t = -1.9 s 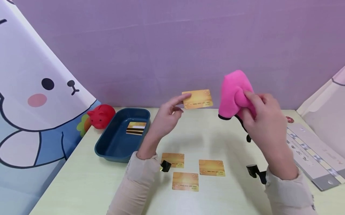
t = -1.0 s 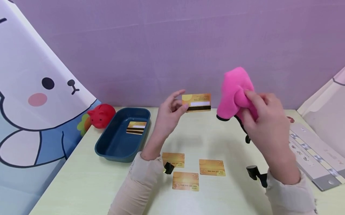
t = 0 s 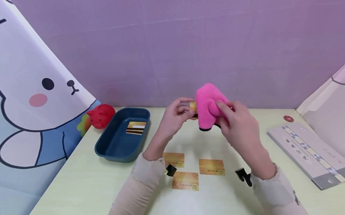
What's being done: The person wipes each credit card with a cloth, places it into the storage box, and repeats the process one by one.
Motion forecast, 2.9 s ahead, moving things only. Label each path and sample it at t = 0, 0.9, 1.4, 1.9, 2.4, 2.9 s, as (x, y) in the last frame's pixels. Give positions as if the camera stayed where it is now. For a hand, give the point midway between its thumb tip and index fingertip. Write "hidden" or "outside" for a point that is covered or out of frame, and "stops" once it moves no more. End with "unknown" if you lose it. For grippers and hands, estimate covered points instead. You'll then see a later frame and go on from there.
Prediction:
pink cloth with black trim: (210, 106) (204, 106) (203, 107) (213, 104) (225, 100) (230, 96)
gold credit card: (194, 108) hidden hidden (194, 109) (197, 106) (181, 100)
left hand: (193, 106) (192, 108) (193, 108) (190, 105) (185, 101) (168, 93)
right hand: (218, 110) (209, 112) (208, 113) (220, 108) (233, 102) (238, 100)

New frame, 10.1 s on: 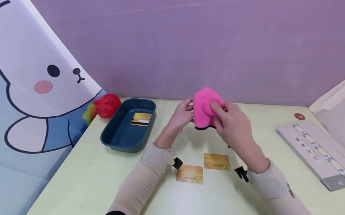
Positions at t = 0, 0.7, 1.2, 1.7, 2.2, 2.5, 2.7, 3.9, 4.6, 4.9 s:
pink cloth with black trim: (208, 107) (226, 102) (234, 97) (233, 97) (217, 101) (205, 108) (205, 108) (229, 98) (207, 106) (208, 106)
left hand: (198, 107) (186, 96) (185, 96) (185, 101) (195, 101) (194, 107) (195, 107) (188, 98) (196, 106) (197, 105)
right hand: (212, 111) (232, 104) (240, 100) (240, 100) (222, 105) (210, 112) (209, 112) (235, 101) (210, 111) (212, 111)

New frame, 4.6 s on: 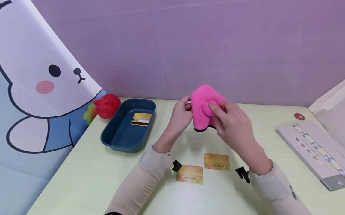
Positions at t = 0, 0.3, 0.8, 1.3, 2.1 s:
pink cloth with black trim: (206, 106) (207, 106) (212, 104) (219, 103) (228, 100)
left hand: (196, 107) (197, 106) (198, 102) (193, 100) (183, 94)
right hand: (210, 112) (211, 111) (216, 108) (224, 106) (235, 103)

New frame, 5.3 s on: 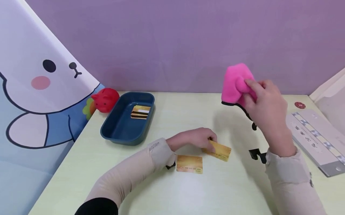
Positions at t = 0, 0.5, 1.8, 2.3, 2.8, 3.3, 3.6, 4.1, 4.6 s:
pink cloth with black trim: (238, 85) (252, 75) (212, 92) (203, 99) (211, 95) (228, 83) (211, 89) (204, 97) (223, 91)
gold credit card: (217, 150) (202, 94) (195, 99) (194, 98) (192, 96) (195, 91) (193, 94) (196, 94) (200, 95)
left hand: (214, 149) (198, 94) (194, 94) (192, 95) (190, 92) (185, 88) (192, 93) (192, 97) (192, 91)
right hand: (247, 86) (260, 78) (218, 96) (206, 106) (216, 99) (236, 88) (216, 95) (207, 103) (230, 94)

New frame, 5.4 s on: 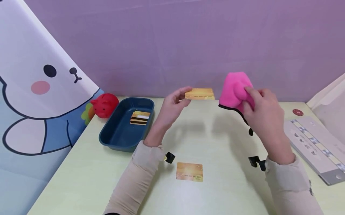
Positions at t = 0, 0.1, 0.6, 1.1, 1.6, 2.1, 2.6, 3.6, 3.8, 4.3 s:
pink cloth with black trim: (237, 92) (237, 92) (238, 90) (224, 92) (206, 102) (233, 91) (228, 89) (208, 101) (213, 99) (230, 93)
gold credit card: (200, 94) (201, 94) (199, 93) (200, 97) (198, 96) (196, 94) (200, 96) (197, 100) (197, 101) (204, 100)
left hand: (191, 93) (192, 95) (190, 95) (193, 95) (195, 101) (185, 91) (190, 93) (197, 102) (198, 100) (193, 97)
right hand: (245, 94) (245, 94) (248, 92) (233, 96) (212, 107) (241, 94) (237, 93) (214, 106) (220, 103) (239, 95)

